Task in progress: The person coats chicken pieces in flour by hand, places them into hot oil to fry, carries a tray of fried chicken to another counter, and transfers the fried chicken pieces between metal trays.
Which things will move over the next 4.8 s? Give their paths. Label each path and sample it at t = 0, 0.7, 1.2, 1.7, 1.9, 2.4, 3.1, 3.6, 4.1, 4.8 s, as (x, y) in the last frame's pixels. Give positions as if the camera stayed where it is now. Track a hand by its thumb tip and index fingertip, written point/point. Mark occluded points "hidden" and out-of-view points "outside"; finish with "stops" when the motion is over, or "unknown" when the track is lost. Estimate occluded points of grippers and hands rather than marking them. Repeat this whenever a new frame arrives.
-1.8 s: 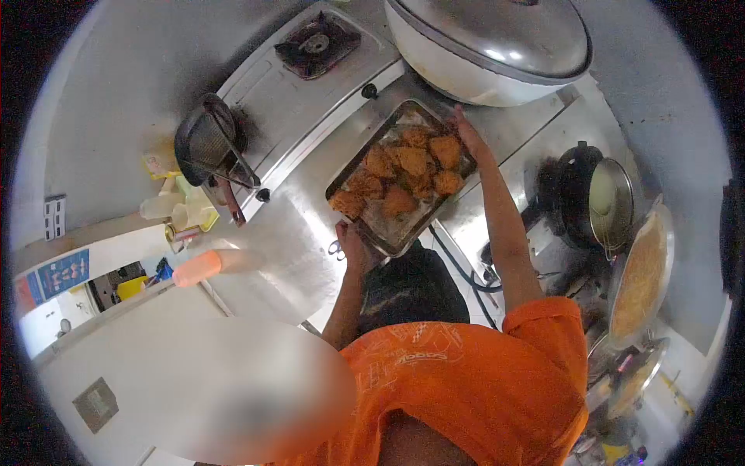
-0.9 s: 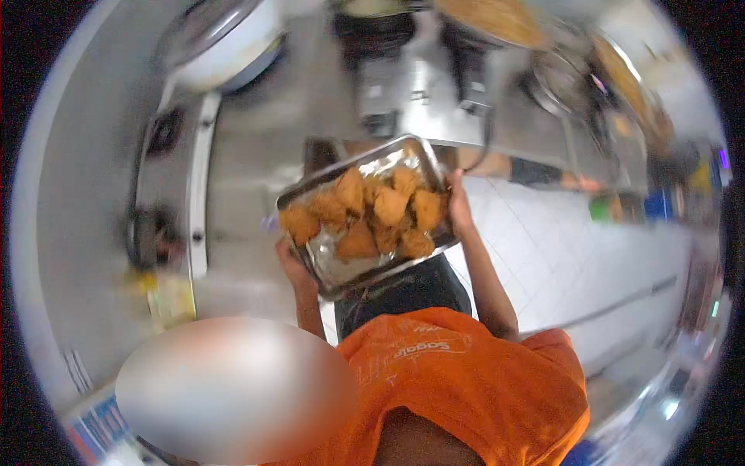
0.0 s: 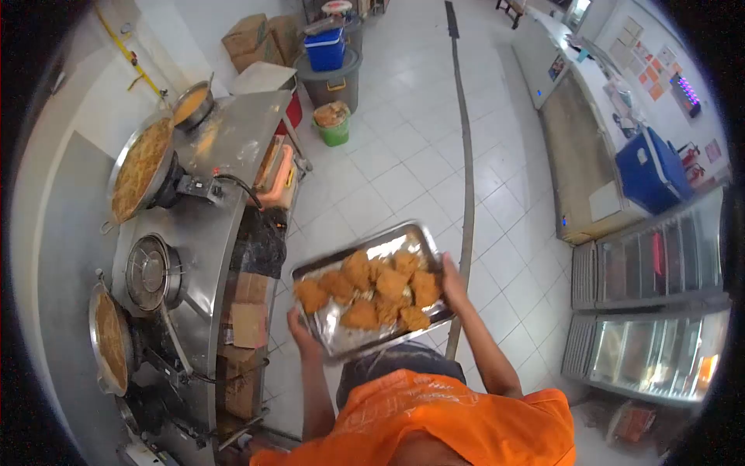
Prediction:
steel tray of fried chicken: (372, 291) (448, 83) (443, 22) outside outside outside outside outside outside outside
left hand: (293, 308)/(301, 300) (407, 46)/(410, 52) outside/(415, 3) outside outside outside outside outside outside outside
right hand: (447, 254)/(432, 258) (502, 66)/(493, 75) (477, 7)/(475, 14) outside outside outside outside outside outside outside

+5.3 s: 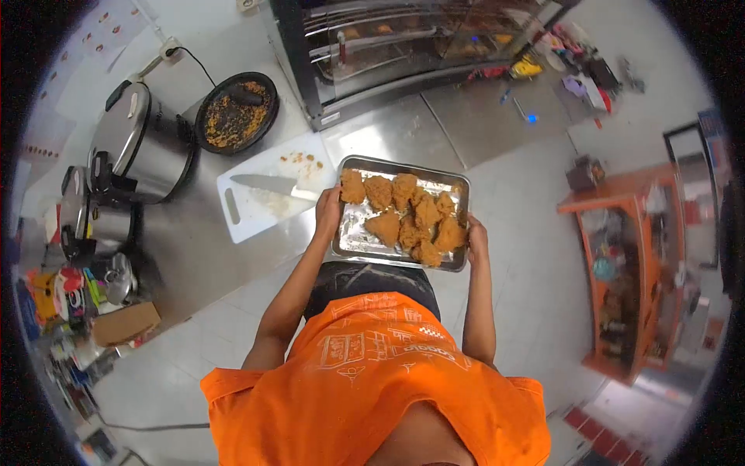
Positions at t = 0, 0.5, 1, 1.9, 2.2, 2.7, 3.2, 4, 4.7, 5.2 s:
steel tray of fried chicken: (403, 213) (408, 152) stops
white-handled knife: (277, 186) (277, 186) (280, 193) (448, 146) (451, 144) (412, 145) (413, 130) (282, 168) (293, 174) (293, 174)
left hand: (338, 184)/(341, 190) (363, 147)/(354, 150) (320, 250)/(322, 247) (292, 207)/(283, 198) (288, 204)/(278, 195) (268, 235)/(259, 227) (265, 235)/(260, 229) (253, 210)/(252, 208) (263, 224)/(265, 227) (276, 232)/(273, 233)
right hand: (470, 213)/(460, 213) (462, 125)/(461, 129) (331, 194)/(325, 185) (467, 126)/(454, 121) (471, 117)/(460, 116) (413, 127)/(403, 127) (408, 112)/(388, 111) (273, 196)/(270, 189) (264, 228)/(258, 226) (276, 209)/(270, 213)

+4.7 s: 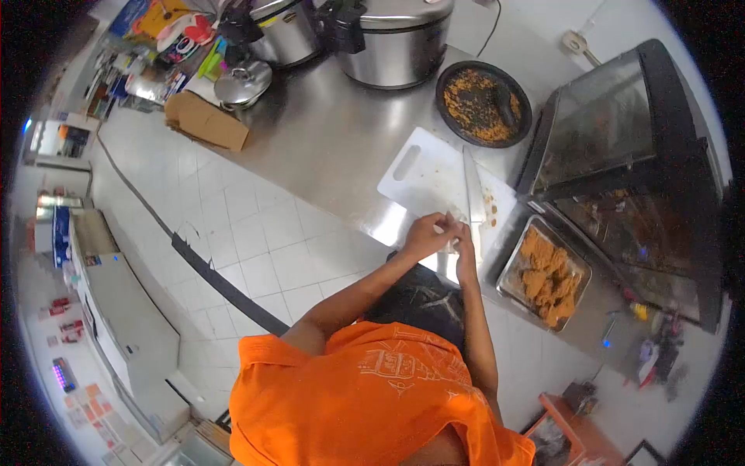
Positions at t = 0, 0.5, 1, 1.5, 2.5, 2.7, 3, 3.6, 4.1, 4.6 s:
sliding glass display door: (652, 285) (652, 285) (652, 285) (652, 285) (652, 285) (652, 285) (652, 285) (670, 271) (648, 237) (641, 225)
left hand: (456, 227)/(448, 225) (461, 247)/(457, 244) (496, 254)/(496, 247) (514, 264)/(518, 261) (564, 275)/(559, 275) (574, 296)/(570, 294) (580, 300)/(577, 299) (598, 296)/(595, 295) (608, 305)/(605, 300) (594, 314)/(592, 309)
right hand: (458, 234)/(448, 222) (468, 224)/(458, 218) (519, 228)/(507, 215) (536, 244)/(533, 224) (600, 263)/(579, 239) (606, 270)/(588, 243) (622, 285)/(625, 271) (679, 295)/(680, 299) (674, 282)/(673, 281) (665, 276)/(668, 286)

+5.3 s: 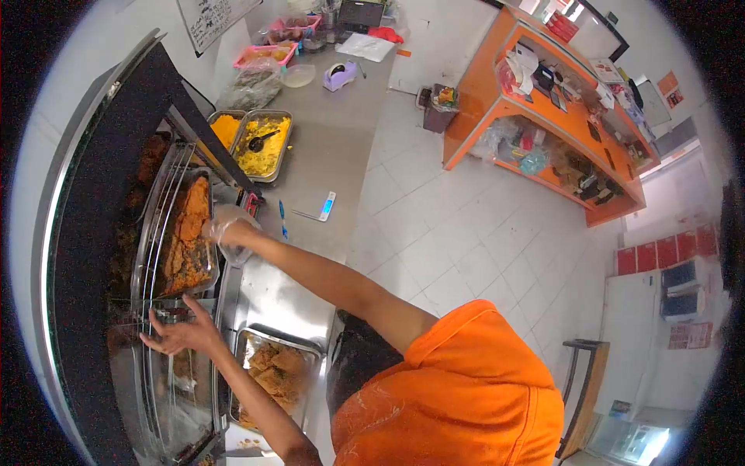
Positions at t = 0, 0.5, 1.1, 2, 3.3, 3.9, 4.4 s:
steel tray with orange crumbs and chicken: (184, 236) (187, 243) (221, 266) (320, 292) (294, 298) stops
sliding glass display door: (163, 367) (164, 374) (167, 392) (182, 394) hidden hidden hidden
broad fried chicken piece: (289, 375) (289, 375) (289, 375) (289, 375) (289, 375) (294, 391) (280, 446)
left hand: (178, 295)/(151, 312) (169, 314)/(153, 332) (173, 337)/(154, 353) (288, 452)/(273, 455) (353, 435)/(343, 437) (369, 444)/(363, 446) (343, 459)/(336, 460)
right hand: (206, 233)/(224, 231) (206, 237)/(215, 247) (271, 263)/(267, 269) (370, 264)/(373, 271) (283, 363)/(274, 358) (297, 401)/(277, 400) (281, 454)/(270, 447)

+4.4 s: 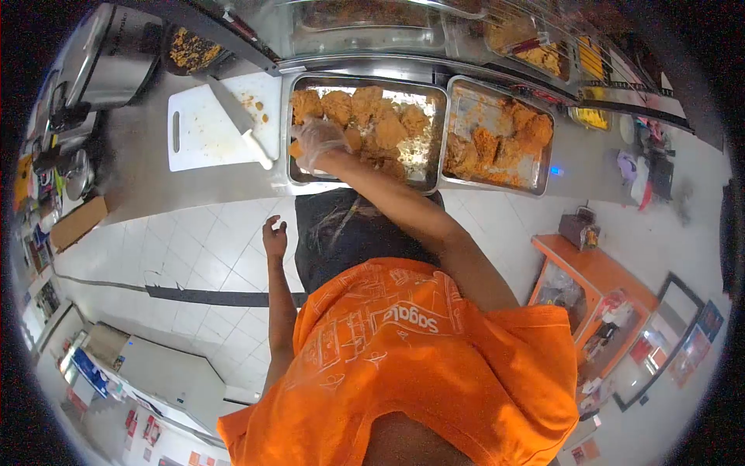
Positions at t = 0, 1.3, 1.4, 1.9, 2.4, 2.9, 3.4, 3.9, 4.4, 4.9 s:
craggy fried chicken piece: (413, 120) (439, 116) (438, 119) (437, 130) (433, 133) (347, 106) (317, 88) stops
small fried chicken piece: (391, 170) (391, 170) (391, 170) (391, 170) (391, 170) (391, 170) (390, 181) (368, 168) (302, 161) (302, 161)
left hand: (284, 224)/(277, 217) (369, 155)/(367, 147) (411, 144)/(411, 134) (428, 145)/(431, 135) (264, 158)/(260, 152) (251, 250)/(249, 246) (267, 259)/(265, 255) (260, 222)/(259, 215) (252, 222)/(252, 215) (260, 215)/(260, 208)
right hand: (304, 155)/(304, 134) (436, 137)/(440, 110) (434, 144)/(441, 111) (427, 155)/(439, 119) (427, 153)/(441, 125) (349, 121)/(354, 94) (377, 174)/(398, 156) (356, 181)/(359, 152) (340, 156)/(345, 132) (314, 130)/(334, 95)

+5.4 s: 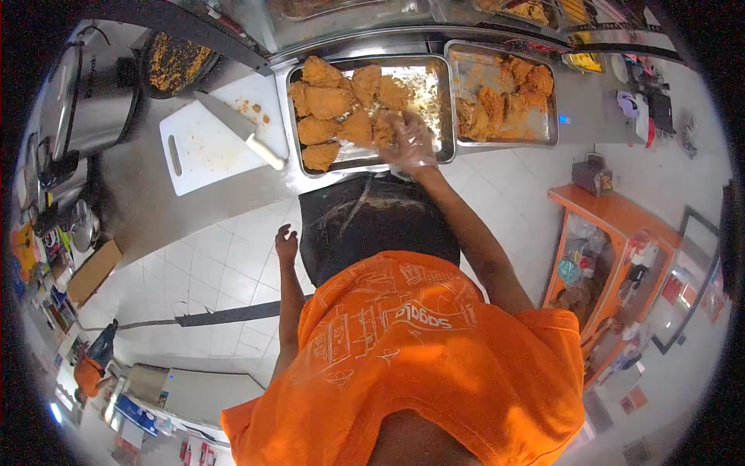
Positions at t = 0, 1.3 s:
dark fried chicken piece: (385, 132) (348, 152)
right hand: (382, 146)/(393, 116) (396, 105)/(394, 98)

